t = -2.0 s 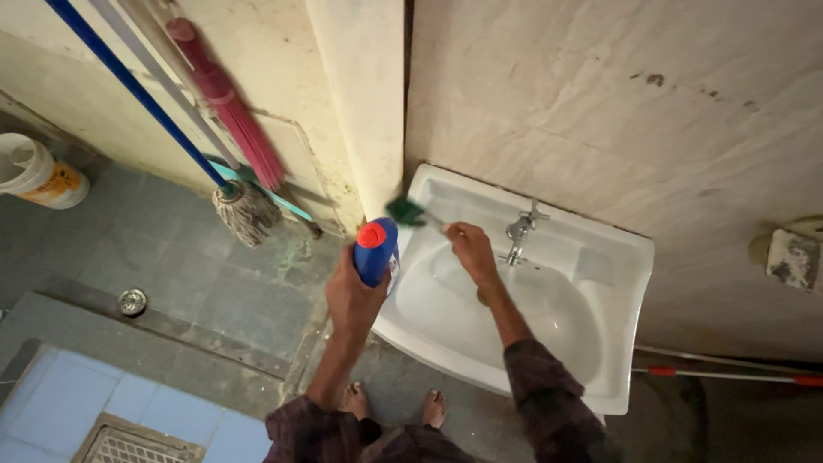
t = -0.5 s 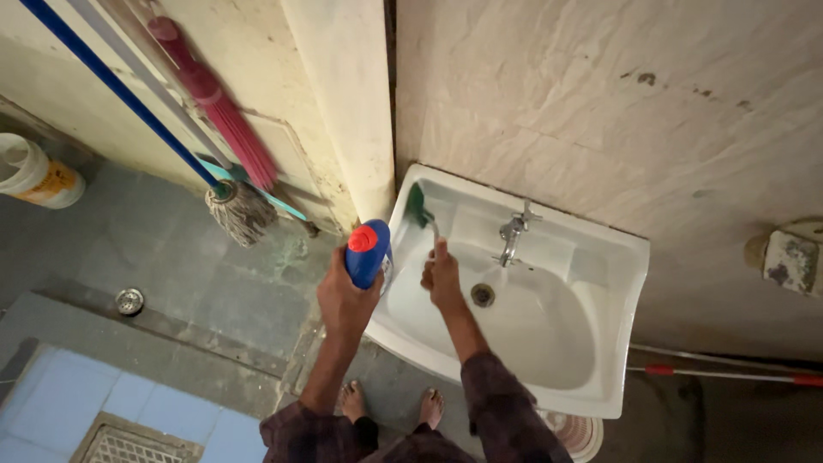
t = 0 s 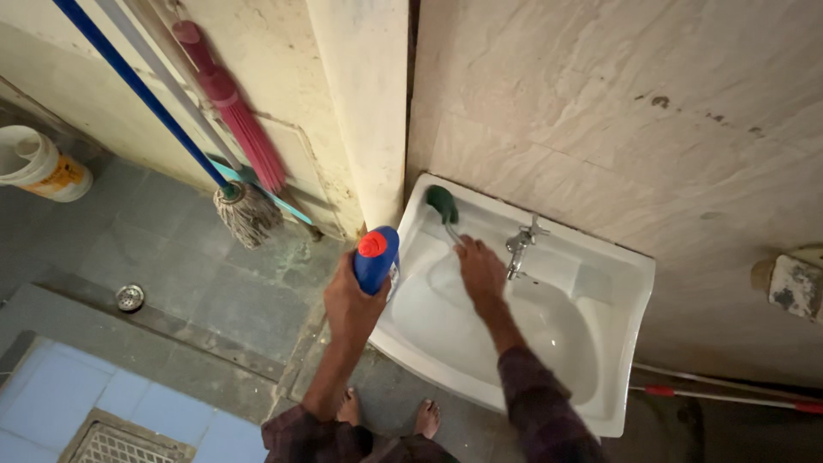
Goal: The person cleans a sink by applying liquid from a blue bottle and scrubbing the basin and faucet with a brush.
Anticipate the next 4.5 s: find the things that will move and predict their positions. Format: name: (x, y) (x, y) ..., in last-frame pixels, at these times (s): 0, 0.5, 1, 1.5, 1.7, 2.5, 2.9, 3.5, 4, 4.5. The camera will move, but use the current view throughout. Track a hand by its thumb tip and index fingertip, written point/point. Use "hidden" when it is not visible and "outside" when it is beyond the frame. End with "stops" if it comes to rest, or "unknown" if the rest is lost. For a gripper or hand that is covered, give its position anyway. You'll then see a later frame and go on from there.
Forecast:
green scrub brush: (445, 211) (466, 225) (426, 241) (422, 258) (419, 243) (432, 233) (433, 229) (477, 242) (496, 244) (450, 222)
right hand: (458, 249)/(464, 244) (480, 254)/(483, 252) (447, 271)/(451, 272) (442, 291)/(443, 289) (440, 276)/(442, 273) (439, 259)/(431, 274) (436, 254)/(441, 263) (476, 260)/(467, 278) (488, 264)/(471, 273) (448, 241)/(446, 252)

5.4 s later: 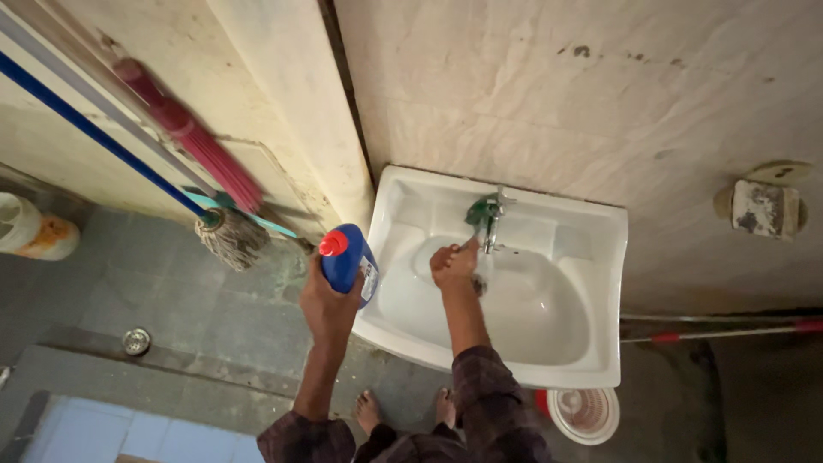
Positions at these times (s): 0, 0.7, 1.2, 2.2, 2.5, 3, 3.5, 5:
green scrub brush: (480, 217) (489, 267) (488, 263) (506, 177) (546, 200) (515, 216) (515, 229) (515, 215)
right hand: (476, 234)/(456, 251) (501, 294)/(487, 300) (516, 299)/(498, 299) (539, 204)/(538, 195) (588, 225)/(586, 219) (546, 236)/(544, 229) (543, 252)/(543, 258) (547, 234)/(547, 227)

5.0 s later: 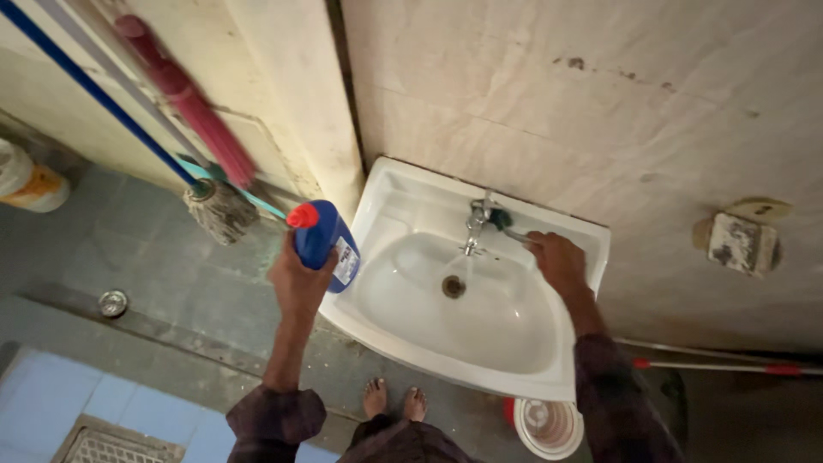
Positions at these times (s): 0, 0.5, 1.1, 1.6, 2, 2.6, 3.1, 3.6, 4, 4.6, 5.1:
blue cleaner bottle with red cap: (324, 240) (322, 241) (322, 240) (324, 242) (313, 237) (343, 221) (418, 183) (429, 182) (447, 186) (463, 188) (444, 186)
green scrub brush: (502, 223) (520, 228) (517, 244) (459, 226) (397, 221) (465, 269) (514, 274) (517, 252) (557, 271) (575, 272) (557, 276)
left hand: (335, 249)/(301, 228) (331, 250)/(293, 227) (331, 248)/(295, 226) (334, 253)/(301, 227) (322, 247)/(290, 216) (351, 233)/(327, 206) (424, 192)/(410, 166) (454, 178)/(437, 150) (469, 182)/(464, 157) (484, 185)/(478, 159) (462, 183)/(456, 156)
right hand: (530, 245)/(531, 238) (551, 259)/(551, 254) (524, 280)/(524, 285) (452, 256)/(439, 263) (407, 251)/(402, 261) (473, 311)/(463, 314) (518, 303)/(517, 303) (527, 282)/(528, 279) (558, 297)/(561, 294) (573, 307)/(576, 293) (554, 309)/(557, 304)

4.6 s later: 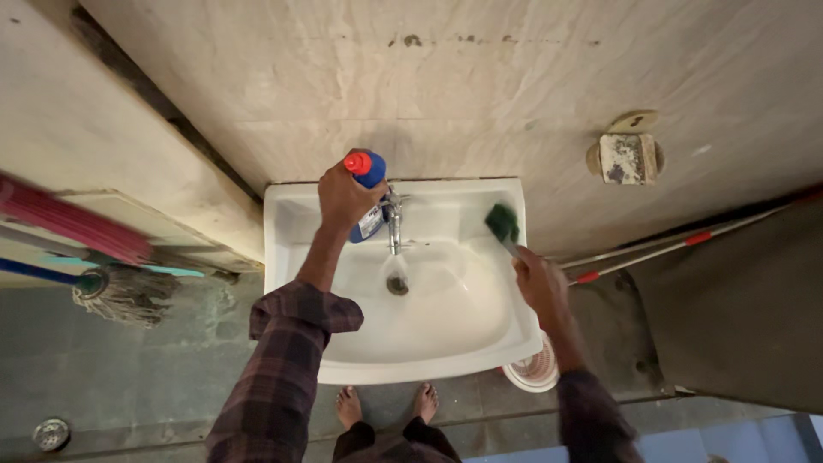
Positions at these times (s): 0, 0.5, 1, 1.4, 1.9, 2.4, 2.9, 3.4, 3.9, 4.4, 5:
blue cleaner bottle with red cap: (366, 193) (347, 198) (332, 201) (331, 199) stops
green scrub brush: (505, 230) (492, 236) (467, 240) (400, 256) (443, 251) (399, 257) (470, 261) (461, 256) (383, 256) (398, 258) (483, 206)
left hand: (386, 182)/(370, 157) (363, 189)/(346, 162) (350, 188)/(332, 162) stops
right hand: (514, 264)/(513, 249) (499, 268)/(501, 262) (478, 272)/(479, 268) (423, 290)/(426, 283) (471, 283)/(467, 273) (427, 287)/(426, 277) (487, 288)/(486, 280) (488, 280)/(487, 272) (419, 278)/(416, 269) (431, 285)/(430, 288) (486, 241)/(492, 235)

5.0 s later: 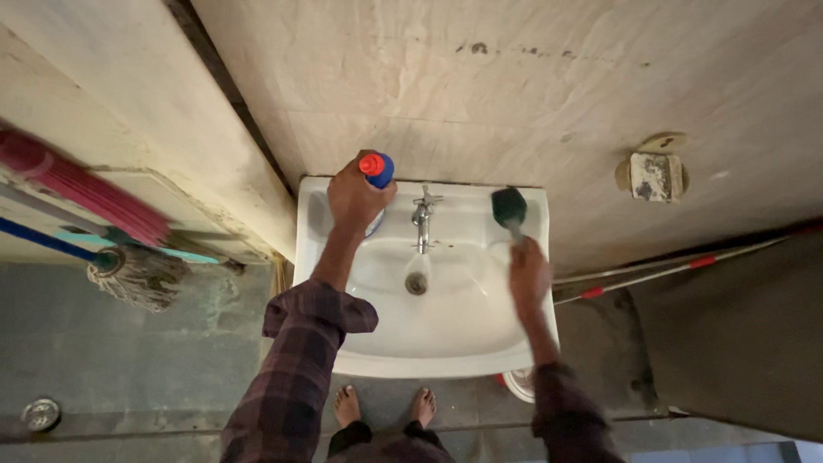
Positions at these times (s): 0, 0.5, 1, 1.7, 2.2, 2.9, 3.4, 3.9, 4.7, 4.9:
green scrub brush: (511, 213) (537, 225) (495, 206) (539, 214) (552, 214) (560, 254) (550, 209) (544, 333) (524, 299) (509, 248)
right hand: (511, 248)/(517, 242) (547, 252)/(551, 246) (506, 241)/(509, 235) (533, 248)/(539, 240) (555, 238)/(554, 241) (576, 279)/(576, 278) (569, 242)/(567, 249) (590, 354)/(591, 355) (539, 333)/(530, 348) (516, 278)/(508, 296)

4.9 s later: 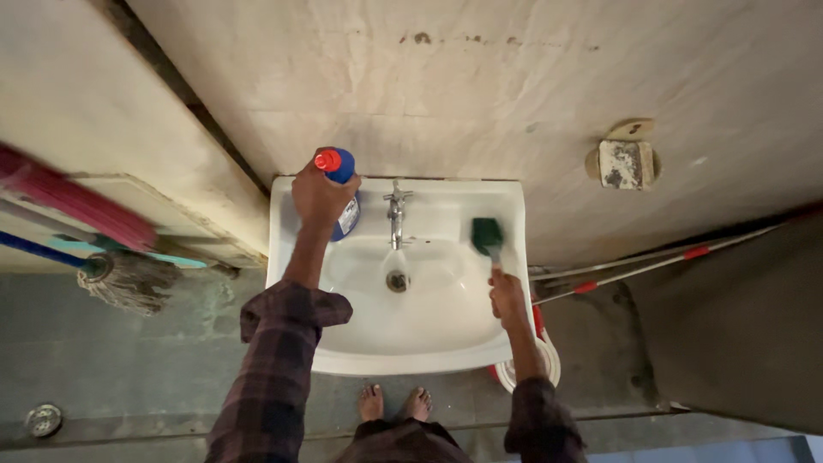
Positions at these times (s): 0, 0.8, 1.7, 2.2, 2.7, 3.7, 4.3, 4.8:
blue cleaner bottle with red cap: (338, 192) (338, 192) (335, 190) (337, 190) (338, 193) (339, 190) (335, 206) (376, 275)
green scrub brush: (489, 242) (478, 234) (394, 256) (522, 266) (521, 274) (545, 304) (538, 273) (539, 246)
left hand: (355, 176)/(334, 161) (355, 176)/(336, 161) (353, 176)/(333, 157) (355, 176)/(336, 158) (355, 177)/(336, 162) (355, 175)/(335, 162) (346, 192)/(324, 181) (355, 262)/(335, 270)
right hand: (496, 272)/(489, 290) (498, 254)/(502, 243) (418, 289)/(423, 278) (545, 307)/(552, 293) (553, 312)/(556, 295) (577, 337)/(569, 345) (568, 305)/(562, 316) (568, 273)/(560, 276)

